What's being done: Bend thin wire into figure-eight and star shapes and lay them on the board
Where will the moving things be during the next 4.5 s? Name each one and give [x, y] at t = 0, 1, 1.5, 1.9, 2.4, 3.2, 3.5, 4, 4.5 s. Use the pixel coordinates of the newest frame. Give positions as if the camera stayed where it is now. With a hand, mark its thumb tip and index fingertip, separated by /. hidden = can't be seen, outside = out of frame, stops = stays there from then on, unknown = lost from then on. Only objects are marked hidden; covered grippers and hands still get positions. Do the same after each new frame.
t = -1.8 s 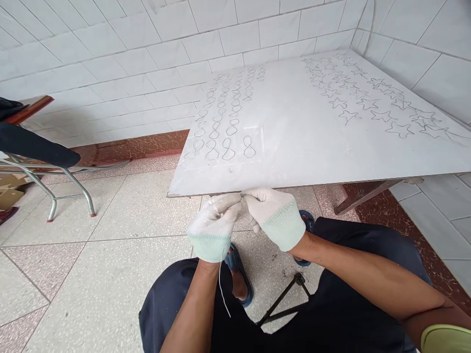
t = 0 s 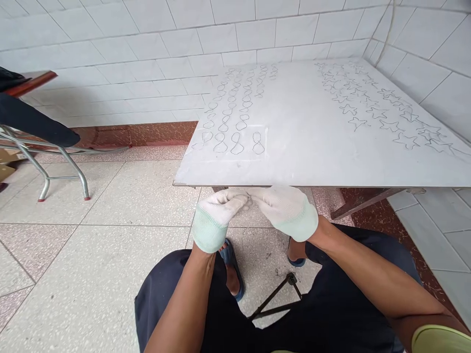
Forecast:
thin metal wire: [249, 198] [247, 196] [250, 196] [250, 198] [248, 198] [243, 199] stops
left hand: [245, 196]/[245, 206] [243, 190]/[239, 203] [249, 196]/[243, 210] [249, 199]/[243, 215] [249, 200]/[243, 217] [244, 198]/[234, 214] [233, 187]/[231, 213] [252, 204]/[246, 207] [244, 210]/[243, 209]
right hand: [251, 201]/[246, 209] [249, 192]/[248, 208] [249, 194]/[249, 200] [249, 198]/[250, 197] [244, 199]/[246, 200] [249, 206]/[242, 194] [252, 200]/[247, 191] [252, 199]/[247, 188] [256, 205]/[241, 195]

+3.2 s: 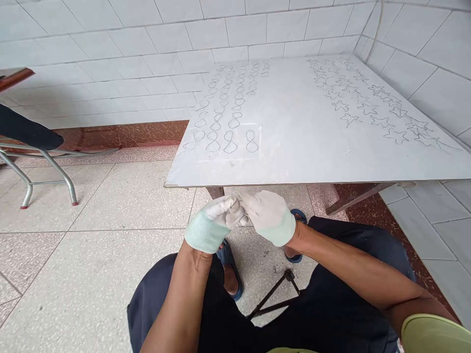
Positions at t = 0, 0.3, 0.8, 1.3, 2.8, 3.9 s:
thin metal wire: [238, 199] [234, 205] [239, 202] [236, 202] [235, 201] [240, 213]
left hand: [238, 198]/[229, 215] [227, 187]/[226, 214] [246, 203]/[240, 207] [239, 210]/[238, 209] [236, 199]/[229, 210] [240, 209]/[236, 217]
right hand: [244, 206]/[237, 193] [247, 200]/[242, 190] [247, 198]/[241, 187] [251, 204]/[236, 195] [236, 205]/[241, 206] [247, 214]/[243, 219]

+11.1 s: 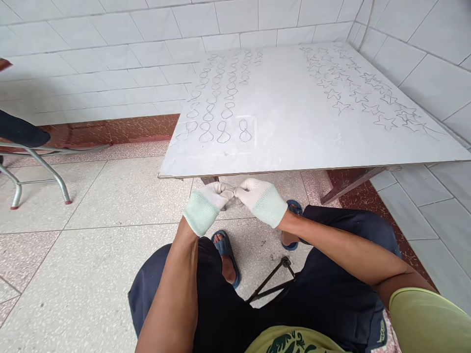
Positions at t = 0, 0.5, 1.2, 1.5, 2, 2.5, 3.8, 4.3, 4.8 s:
left hand: [236, 192]/[233, 197] [235, 198]/[229, 203] [232, 198]/[228, 202] [229, 197]/[225, 204] [233, 194]/[228, 203] [229, 185]/[226, 193] [230, 187]/[230, 190] [228, 184]/[226, 191] [230, 189]/[228, 194]

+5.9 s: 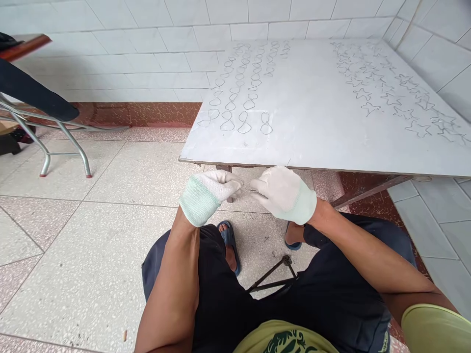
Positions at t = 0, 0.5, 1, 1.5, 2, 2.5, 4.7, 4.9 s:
thin metal wire: [245, 186] [247, 190] [246, 187] [249, 184] [252, 181] [253, 181] [256, 167] [255, 171]
right hand: [251, 193]/[257, 191] [259, 194]/[258, 195] [265, 187]/[264, 192] [262, 188]/[264, 190] [258, 181]/[261, 190] [261, 175]/[263, 190] [259, 163]/[263, 174] [258, 165]/[263, 175]

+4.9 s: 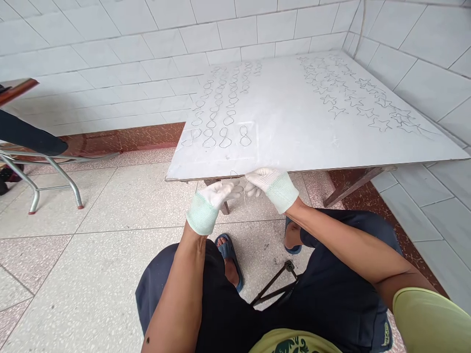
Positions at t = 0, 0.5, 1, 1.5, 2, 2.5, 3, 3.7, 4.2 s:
thin metal wire: [238, 181] [234, 181] [234, 180] [232, 187] [237, 188] [229, 184] [239, 182] [236, 193] [236, 194]
right hand: [240, 176]/[246, 185] [237, 183]/[241, 195] [245, 181]/[245, 190] [233, 194]/[245, 192] [232, 195]/[246, 202] [234, 191]/[245, 196] [244, 181]/[246, 188] [240, 191]/[244, 204] [246, 194]/[249, 209]

